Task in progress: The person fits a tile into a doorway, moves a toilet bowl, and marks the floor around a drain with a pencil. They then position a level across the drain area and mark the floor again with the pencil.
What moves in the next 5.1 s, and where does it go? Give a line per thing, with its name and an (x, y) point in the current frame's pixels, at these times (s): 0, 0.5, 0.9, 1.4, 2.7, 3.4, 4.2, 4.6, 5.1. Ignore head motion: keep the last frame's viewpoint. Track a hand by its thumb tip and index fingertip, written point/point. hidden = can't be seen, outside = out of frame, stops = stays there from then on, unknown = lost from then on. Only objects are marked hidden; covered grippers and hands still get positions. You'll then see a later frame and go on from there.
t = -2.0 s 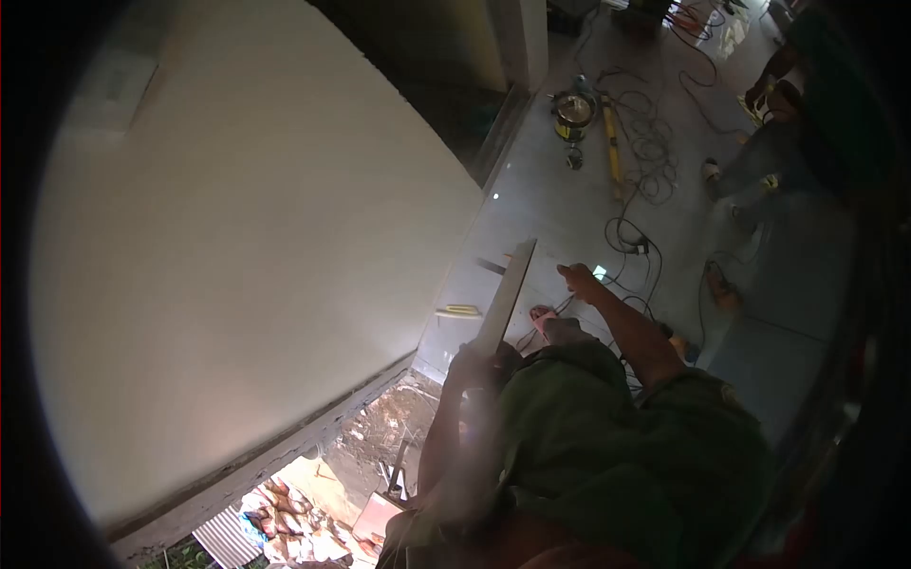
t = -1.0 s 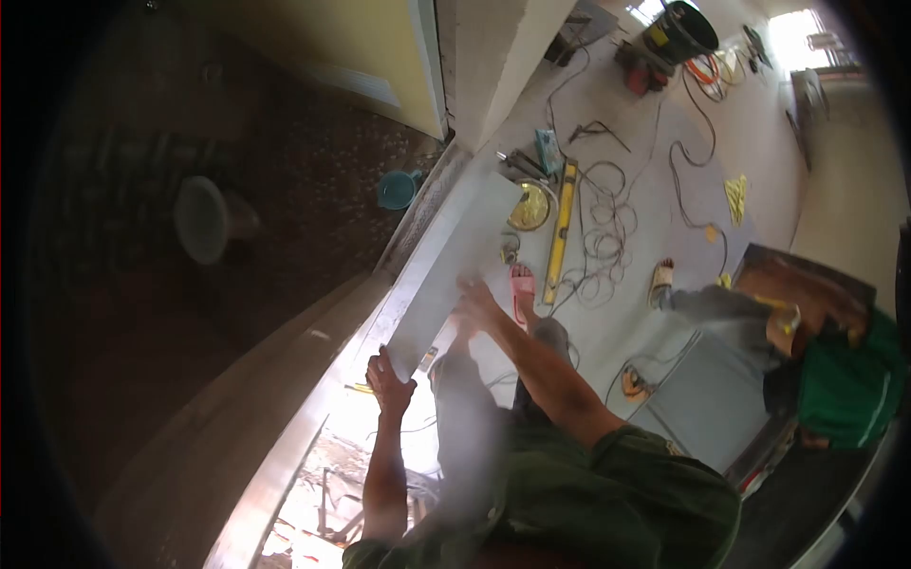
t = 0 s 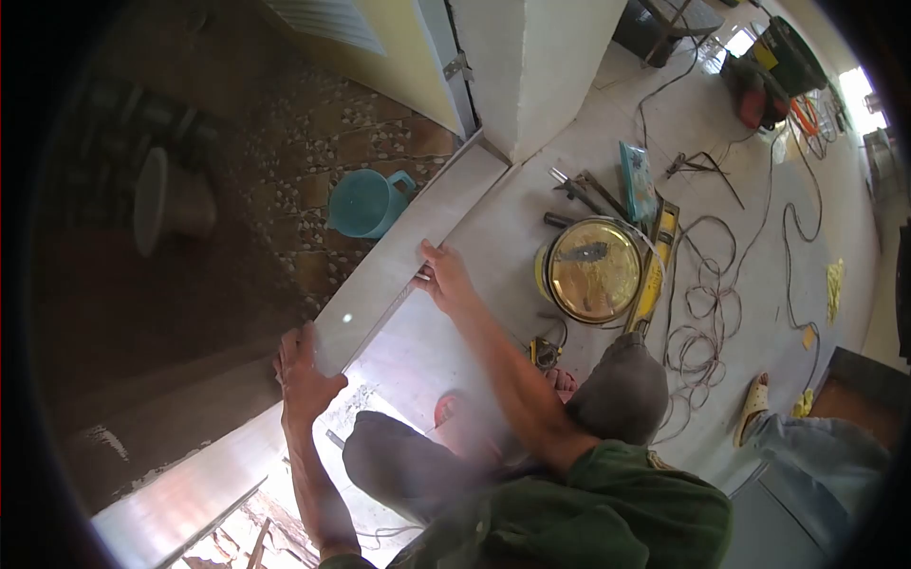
long grey glossy tile: (407, 246) (408, 246) (410, 242) (399, 257) (277, 300) (361, 323) (381, 334) (402, 313) (399, 294)
left hand: (337, 380)/(311, 327) (349, 362)/(320, 314) (354, 354)/(323, 305) (358, 350)/(326, 305) (274, 312)/(286, 305) (380, 336)/(367, 317) (435, 361)/(429, 336) (446, 366)/(427, 337) (364, 382)/(365, 368)
right hand: (424, 240)/(418, 241) (422, 239)/(419, 242) (425, 235)/(421, 236) (430, 235)/(426, 237) (360, 263)/(379, 251) (425, 285)/(409, 278) (423, 304)/(414, 294) (444, 266)/(438, 263) (438, 248)/(435, 252)

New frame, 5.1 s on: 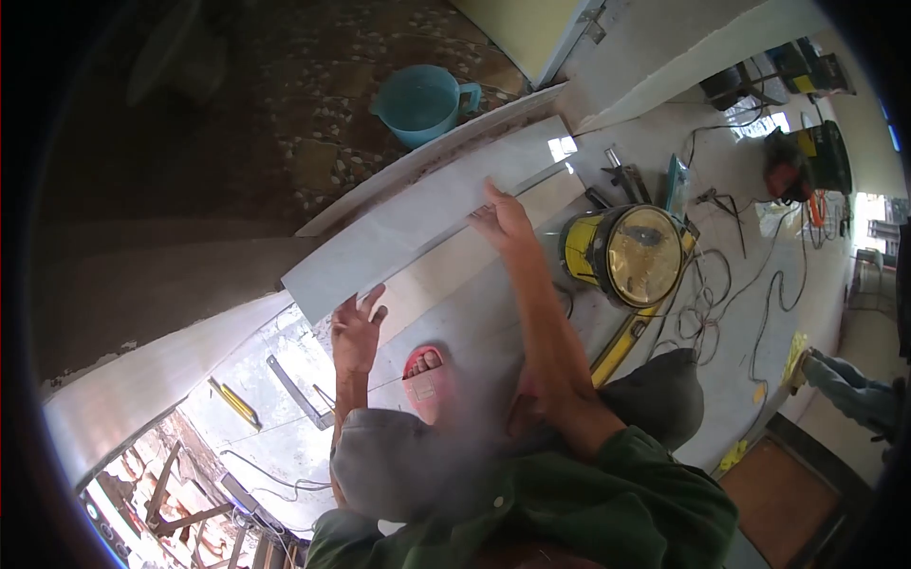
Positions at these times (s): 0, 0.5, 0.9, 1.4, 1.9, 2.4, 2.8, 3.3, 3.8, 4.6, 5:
long grey glossy tile: (431, 211) (435, 191) (425, 192) (424, 190) (436, 178) (443, 176) (437, 178) (424, 189) (420, 187) (436, 180) (441, 177)
left hand: (357, 305)/(360, 288) (344, 269)/(362, 262) (348, 262)/(360, 252) (350, 256)/(350, 250) (338, 262)/(344, 253) (340, 261)/(345, 256) (340, 262)/(344, 255) (343, 266)/(347, 258) (352, 270)/(357, 258) (349, 264)/(345, 254) (350, 263)/(346, 256)
right hand: (490, 177)/(477, 181) (482, 164)/(471, 167) (480, 167)/(474, 173) (475, 162)/(465, 167) stops

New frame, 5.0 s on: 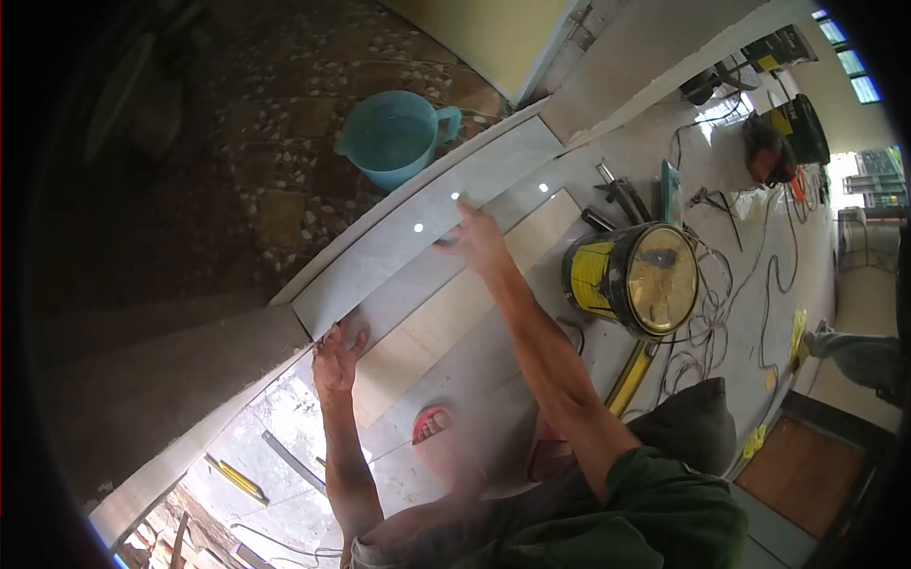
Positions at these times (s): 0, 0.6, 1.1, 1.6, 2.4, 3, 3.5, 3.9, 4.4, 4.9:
long grey glossy tile: (426, 219) (406, 233) (411, 225) (435, 235) (438, 296) (445, 300) (463, 300) (464, 303) (464, 299) (456, 308)
long beige tile: (455, 303) (455, 303) (455, 303) (455, 303) (455, 303) (436, 345) (340, 358) (342, 366) (303, 394) (263, 423)
left hand: (336, 330)/(330, 322) (335, 332)/(325, 325) (333, 333)/(328, 329) (331, 346)/(336, 336) (401, 424)/(362, 405) (416, 386)/(392, 359) (341, 407)/(314, 372) (359, 402)/(332, 362) (338, 392)/(327, 360) (287, 423)/(268, 398)
right hand: (460, 198)/(452, 198) (460, 198)/(449, 199) (458, 197)/(449, 198) (472, 215)/(462, 218) (500, 255)/(489, 254) (507, 255)/(498, 254) (531, 249)/(521, 242) (529, 250)/(518, 241) (538, 243)/(524, 239) (510, 257)/(497, 252)

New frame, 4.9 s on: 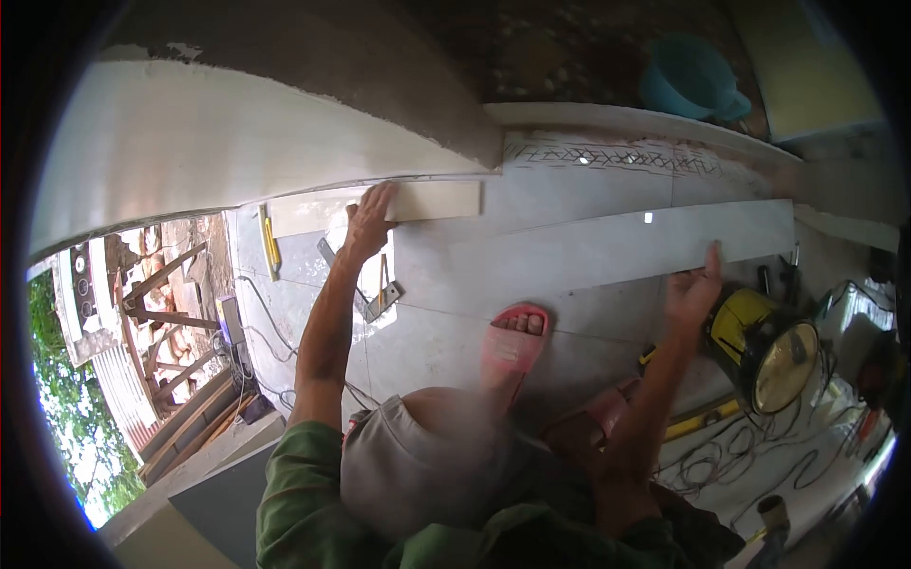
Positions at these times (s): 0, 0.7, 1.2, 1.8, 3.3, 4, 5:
long grey glossy tile: (638, 245) (534, 206) (488, 194) (399, 195) hidden hidden hidden
long beige tile: (367, 205) (350, 195) (350, 195) hidden hidden hidden hidden
blue plastic water dipper: (689, 78) (689, 78) (689, 78) (689, 78) (689, 78) (741, 91) (768, 94)
left hand: (389, 221)/(393, 186) (479, 243)/(486, 199) (430, 242)/(425, 185) (446, 223)/(453, 192) (707, 147)/(704, 50) (754, 131)/(755, 64) (687, 144)/(686, 107)
right hand: (713, 245)/(702, 232) (639, 240)/(624, 227) (602, 224)/(601, 216) (463, 217)/(458, 198) (605, 388)/(623, 365) (614, 393)/(627, 372) (612, 395)/(623, 377)

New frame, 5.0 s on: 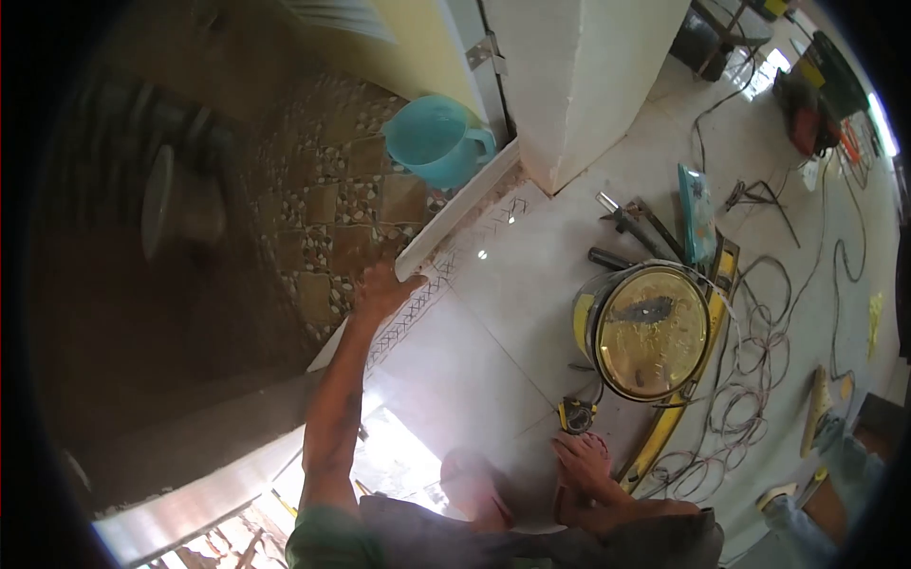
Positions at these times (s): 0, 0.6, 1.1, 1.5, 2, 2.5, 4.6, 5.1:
long cream tile with ribbed back: (414, 256) (392, 225) (348, 134) (336, 167) (389, 426) (325, 452) (318, 461) (318, 461)
left hand: (415, 273)/(393, 247) (381, 265)/(368, 252) (329, 262)/(317, 246) (347, 272)/(340, 248) (362, 466)/(352, 451) (314, 477)/(307, 464) (371, 491)/(357, 493) (353, 496)/(347, 500)
right hand: (561, 463)/(555, 447) (559, 461)/(556, 450) (562, 458)/(559, 450) (556, 460)/(554, 450) (555, 454)/(553, 445) (553, 462)/(550, 446) (560, 421)/(570, 389) (542, 420)/(554, 389)

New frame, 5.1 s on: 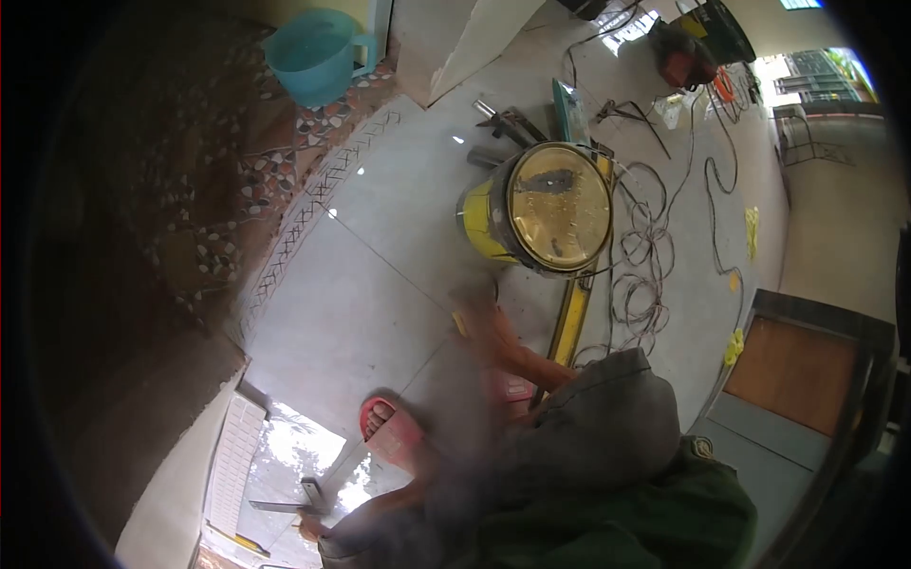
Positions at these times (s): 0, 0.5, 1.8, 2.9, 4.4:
yellow spirit level: (576, 306) (575, 307) (685, 428) hidden hidden
pencil: hidden (316, 507) (366, 535) hidden hidden
left hand: (284, 495)/(280, 502) (316, 494)/(328, 503) (384, 556)/(378, 556) unknown
right hand: (454, 334)/(458, 297) (523, 315)/(542, 289) (757, 500)/(753, 473) unknown

